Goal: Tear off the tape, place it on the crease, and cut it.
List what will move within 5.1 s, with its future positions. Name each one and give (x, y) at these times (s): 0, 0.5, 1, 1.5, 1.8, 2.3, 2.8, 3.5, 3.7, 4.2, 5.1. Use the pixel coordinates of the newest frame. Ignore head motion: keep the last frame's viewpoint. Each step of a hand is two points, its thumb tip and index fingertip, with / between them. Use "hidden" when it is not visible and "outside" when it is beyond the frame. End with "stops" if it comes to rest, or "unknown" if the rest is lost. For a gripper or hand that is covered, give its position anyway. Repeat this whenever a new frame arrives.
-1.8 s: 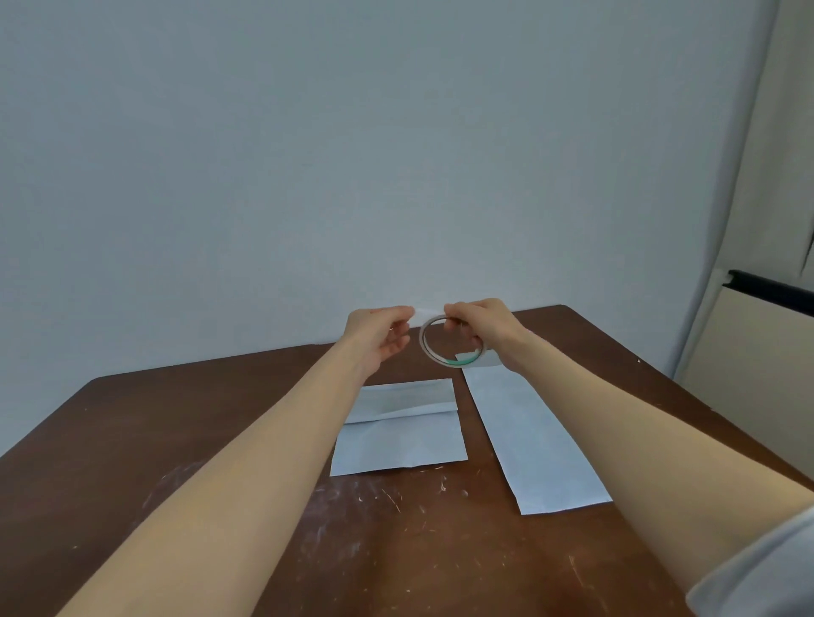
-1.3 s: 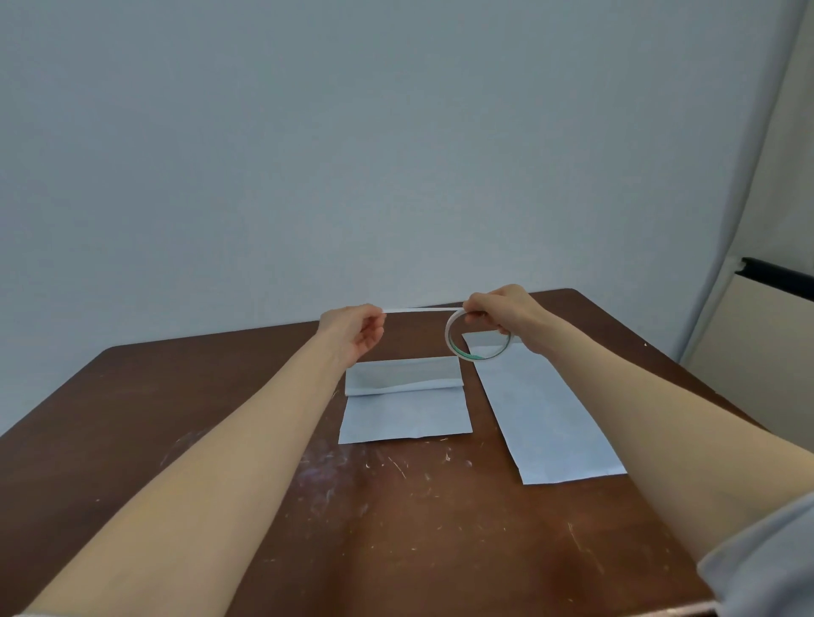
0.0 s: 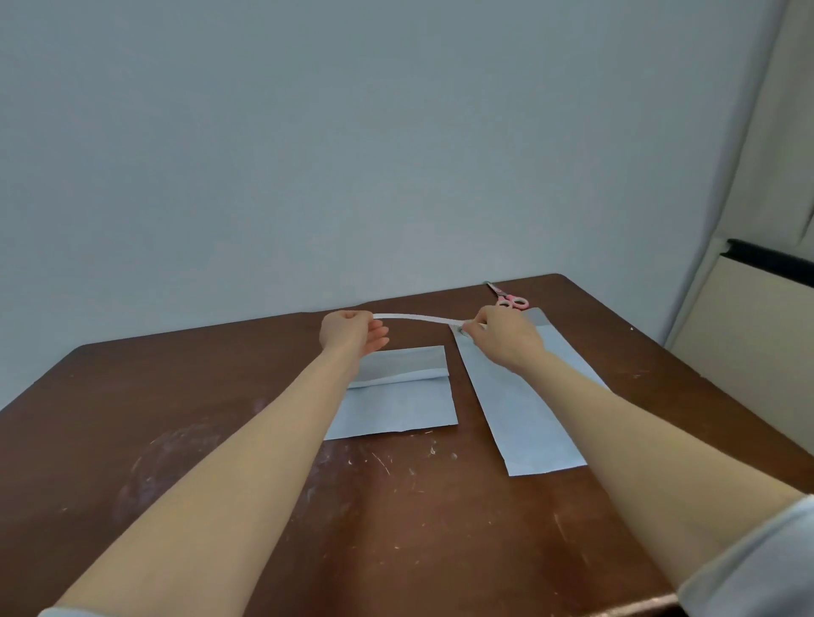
roll of white double-sided tape: (481, 326) (524, 355) (531, 322) (469, 343) (471, 337) (472, 334) (469, 333) (475, 327) (474, 333) (470, 335) (472, 342)
large flat paper sheet with gray edge: (528, 401) (569, 400) (603, 401) (557, 396) stops
left hand: (368, 319)/(368, 317) (418, 331)/(419, 328) (420, 328)/(416, 325) (339, 328)/(334, 327) (343, 337)/(339, 338) (340, 356)/(335, 357) (337, 356)/(332, 356) (337, 345)/(333, 339) (333, 347)/(327, 340) (331, 352)/(328, 349) (335, 357)/(333, 359)
right hand: (467, 321)/(475, 332) (520, 364)/(526, 370) (524, 336)/(539, 349) (449, 306)/(467, 327) (460, 314)/(462, 333) (455, 315)/(462, 332) (451, 320)/(461, 328) (456, 304)/(462, 321) (458, 311)/(460, 330) (456, 317)/(464, 321) (462, 324)/(469, 322)

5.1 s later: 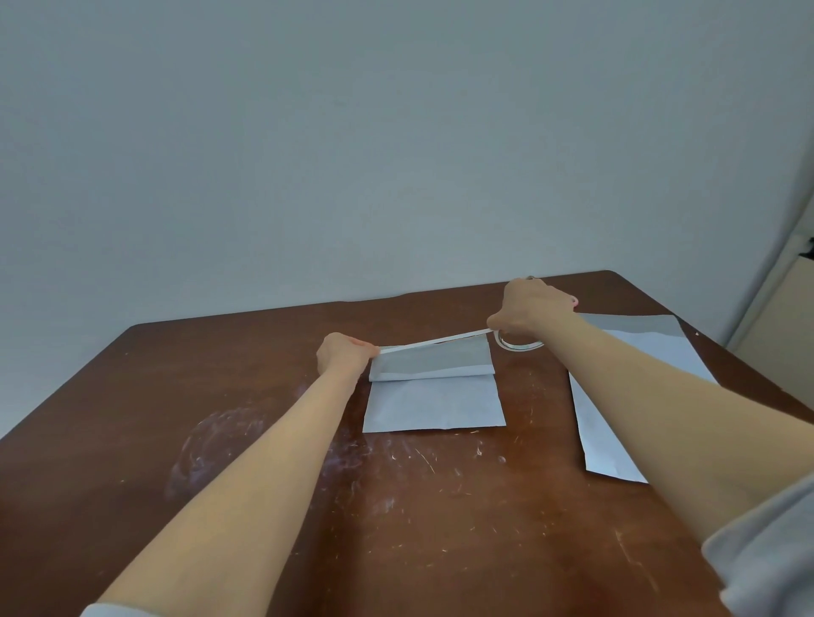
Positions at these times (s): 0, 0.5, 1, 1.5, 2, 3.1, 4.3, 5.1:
roll of white double-sided tape: (518, 340) (519, 344) (519, 345) (518, 347) (511, 349) (508, 355) (516, 340) (524, 322)
left hand: (373, 349)/(371, 350) (382, 354)/(370, 356) (377, 364)/(367, 362) (380, 363)/(371, 360) (469, 372)/(466, 348) (463, 368)/(460, 347) (501, 324)/(498, 299) (519, 309)/(520, 310)
right hand: (507, 321)/(516, 319) (506, 322)/(518, 325) (499, 328)/(515, 326) (501, 328)/(515, 328) (502, 331)/(507, 328) (508, 334)/(503, 330) (500, 302)/(505, 295) (574, 307)/(569, 304)

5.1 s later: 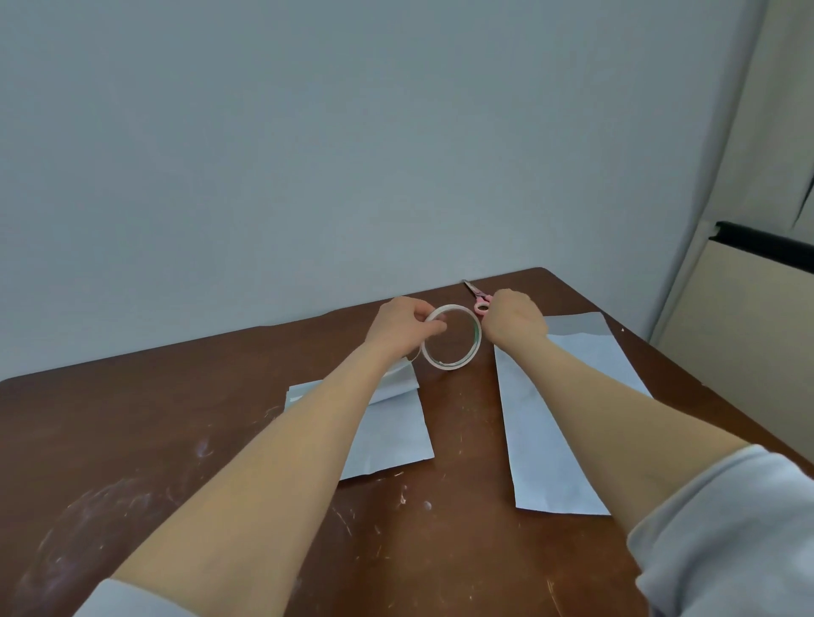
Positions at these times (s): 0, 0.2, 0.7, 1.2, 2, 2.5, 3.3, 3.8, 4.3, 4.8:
roll of white double-sided tape: (450, 337) (449, 336) (445, 336) (448, 339) (432, 334) (427, 326) (422, 324) (420, 322) (417, 321) (410, 319)
pink-handled scissors: (481, 299) (477, 296) (475, 294) (482, 283) (498, 383) (445, 404) (420, 399) stops
left hand: (444, 324)/(445, 324) (446, 311)/(445, 326) (440, 308)/(443, 319) (443, 309)/(443, 324) (408, 337)/(408, 337) (406, 329)/(407, 330) (399, 328)/(403, 329) (394, 328)/(403, 329) (391, 326)/(398, 330) (386, 324)/(394, 331)
right hand: (502, 315)/(498, 311) (489, 305)/(494, 297) (483, 305)/(491, 301) (484, 287)/(483, 300) (470, 387)/(499, 403) (429, 411)/(463, 421) (412, 411)/(437, 418) (415, 412)/(433, 418) (417, 413)/(432, 420) (421, 414)/(423, 420)

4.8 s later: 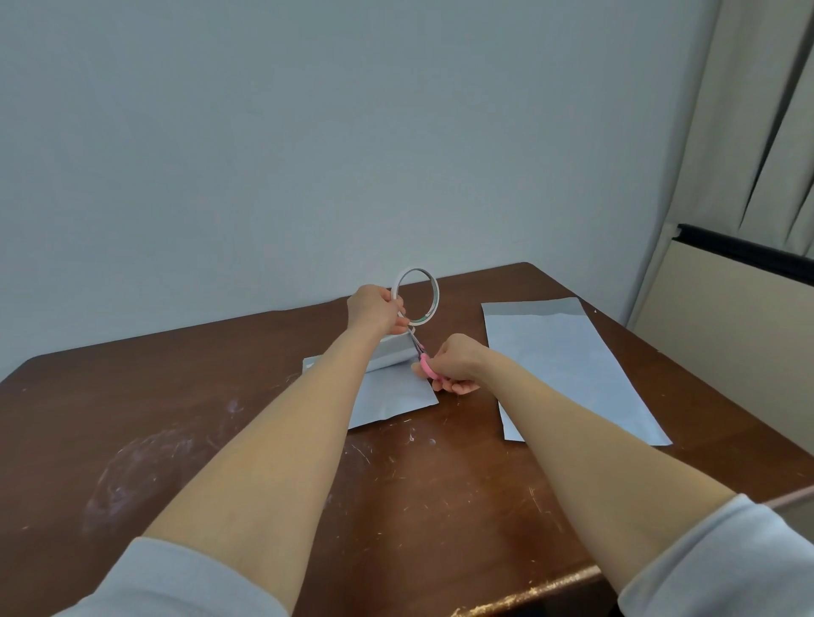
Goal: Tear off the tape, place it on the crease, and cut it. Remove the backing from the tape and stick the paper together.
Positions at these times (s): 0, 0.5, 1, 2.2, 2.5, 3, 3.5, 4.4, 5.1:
roll of white double-sided tape: (415, 296) (398, 292) (399, 294) (398, 289) (400, 286) (373, 254) (410, 282) (408, 300) (408, 300)
pink-handled scissors: (422, 357) (424, 352) (430, 349) (426, 336) (437, 330) (465, 302) (458, 286) (441, 286) (446, 299)
left hand: (394, 300)/(401, 307) (385, 304)/(391, 305) (381, 305)/(386, 306) (374, 305)/(381, 303) (378, 301)/(383, 302) (364, 276)/(368, 273) (395, 286)/(392, 284) (356, 303)/(367, 303) (367, 397)/(359, 363)
right hand: (425, 374)/(426, 379) (412, 360)/(431, 368) (419, 360)/(444, 365) (425, 353)/(445, 351) (438, 346)/(459, 346) (457, 314)/(468, 319) (457, 294)/(467, 299) (436, 304)/(439, 304) (398, 367)/(385, 368)

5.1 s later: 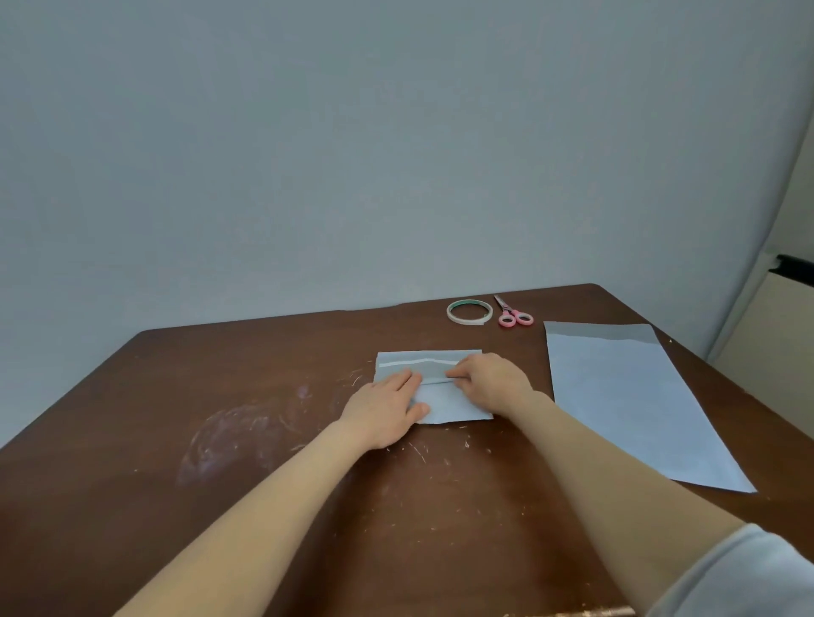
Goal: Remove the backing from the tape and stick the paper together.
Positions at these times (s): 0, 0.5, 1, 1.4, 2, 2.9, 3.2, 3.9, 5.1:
left hand: (426, 400)/(420, 367) (378, 362)/(364, 353) (380, 363)/(365, 352) (385, 372)/(376, 367) (401, 356)/(373, 353) (382, 351)/(374, 355) (383, 363)/(382, 361) (376, 348)/(379, 351) (388, 366)/(389, 361)
right hand: (457, 375)/(443, 375) (449, 350)/(444, 350) (435, 369)/(417, 369) (430, 370)/(417, 371) (421, 366)/(410, 370) (420, 361)/(422, 348) (420, 365)/(423, 354) (404, 390)/(415, 379) (397, 354)/(395, 354)

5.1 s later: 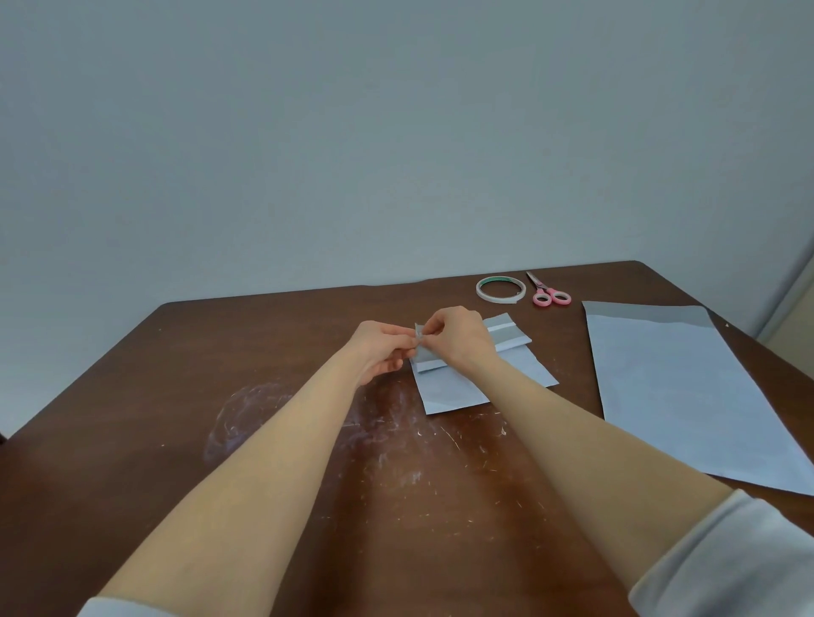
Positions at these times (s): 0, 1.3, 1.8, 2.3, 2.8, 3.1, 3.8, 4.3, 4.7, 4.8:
white tape backing strip: (493, 327) (495, 325) (446, 324) (507, 313) (602, 253) (554, 266) (553, 304) outside outside outside
left hand: (417, 346)/(418, 340) (421, 337)/(422, 335) (408, 342)/(408, 342) (398, 341)/(393, 341) (401, 345)/(397, 342) (393, 346)/(393, 345) (552, 324)/(548, 298) outside outside outside
right hand: (427, 332)/(423, 332) (421, 329)/(424, 335) (466, 329)/(458, 329) (565, 285)/(561, 285) (588, 272)/(579, 274) (549, 280)/(534, 283) (589, 293)/(589, 299) outside outside outside

